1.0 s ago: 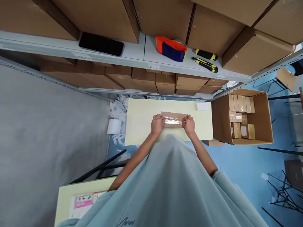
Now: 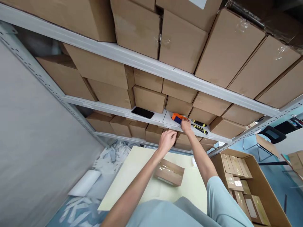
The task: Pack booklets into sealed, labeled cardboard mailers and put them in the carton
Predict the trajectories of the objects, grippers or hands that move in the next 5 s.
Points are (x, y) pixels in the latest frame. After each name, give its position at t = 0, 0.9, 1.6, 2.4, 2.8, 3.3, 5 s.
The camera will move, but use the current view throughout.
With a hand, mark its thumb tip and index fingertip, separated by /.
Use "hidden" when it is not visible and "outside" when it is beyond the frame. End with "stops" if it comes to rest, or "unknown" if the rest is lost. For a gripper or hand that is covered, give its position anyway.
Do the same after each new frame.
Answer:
orange and blue tape dispenser: (178, 119) (174, 166) (172, 173) (174, 192) (180, 174) (179, 168) (183, 173)
left hand: (175, 134)/(177, 134) (167, 179)/(166, 178) (168, 168)/(167, 171) (155, 171)/(155, 174) (155, 162)/(154, 164) (156, 161)/(156, 162) unknown
right hand: (183, 122)/(183, 119) (168, 177)/(168, 173) (170, 189)/(171, 188) (174, 201)/(177, 204) (180, 179)/(186, 181) (180, 171)/(184, 173) (179, 178)/(184, 178)

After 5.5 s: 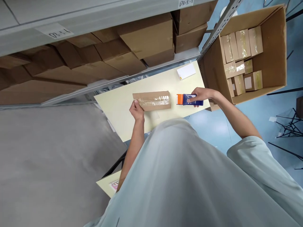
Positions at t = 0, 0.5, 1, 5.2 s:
orange and blue tape dispenser: (189, 100) (176, 100) (181, 94) outside
right hand: (187, 104)/(192, 102) (178, 103)/(182, 100) (180, 98)/(185, 98) (165, 100)/(166, 91)

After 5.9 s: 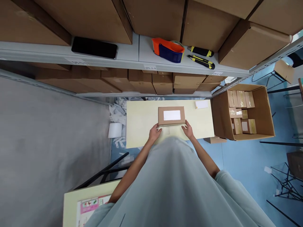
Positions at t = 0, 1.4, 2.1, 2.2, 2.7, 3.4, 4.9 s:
small brown cardboard mailer: (171, 116) (176, 121) stops
white adhesive label: hidden hidden (200, 104) (200, 104) (199, 103) (208, 103) (180, 118)
left hand: (161, 128)/(160, 122) (166, 117)/(165, 114) (186, 111)/(185, 108) (186, 111)/(186, 109) (198, 108)/(199, 105) (203, 107)/(205, 103) (166, 121)/(168, 121)
right hand: (181, 125)/(185, 118) (188, 115)/(188, 112) (198, 109)/(195, 109) (198, 109)/(195, 109) (206, 102)/(205, 102) (215, 106)/(214, 107) (182, 117)/(184, 121)

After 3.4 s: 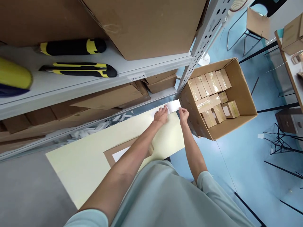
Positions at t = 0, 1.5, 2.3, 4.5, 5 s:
white adhesive label: (173, 106) (88, 196) outside (79, 207) (80, 194)
left hand: (165, 117)/(168, 109) outside outside outside (58, 222)/(77, 205)
right hand: (182, 107)/(182, 109) (58, 225)/(93, 202) outside outside/(81, 220) (75, 226)/outside

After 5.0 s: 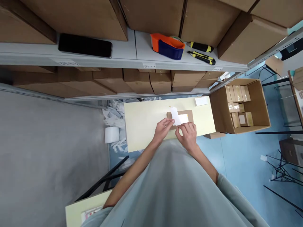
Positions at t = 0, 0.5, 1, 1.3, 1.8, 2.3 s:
white adhesive label: (176, 117) (184, 117) (187, 118) (190, 113) (182, 122) (181, 118)
left hand: (175, 121)/(173, 122) (181, 120)/(178, 122) (184, 122)/(182, 123) (184, 122)/(180, 120) (183, 125)/(181, 126) (181, 124)/(180, 124)
right hand: (178, 128)/(176, 129) (190, 120)/(188, 121) (191, 119)/(190, 121) (194, 117)/(194, 119) (189, 124)/(188, 127) (185, 114)/(184, 115)

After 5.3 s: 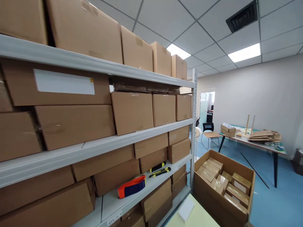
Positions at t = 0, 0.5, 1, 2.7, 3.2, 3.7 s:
small brown cardboard mailer: outside outside outside (241, 176) (229, 164) (227, 163)
white adhesive label: hidden outside outside hidden (229, 161) (227, 162)

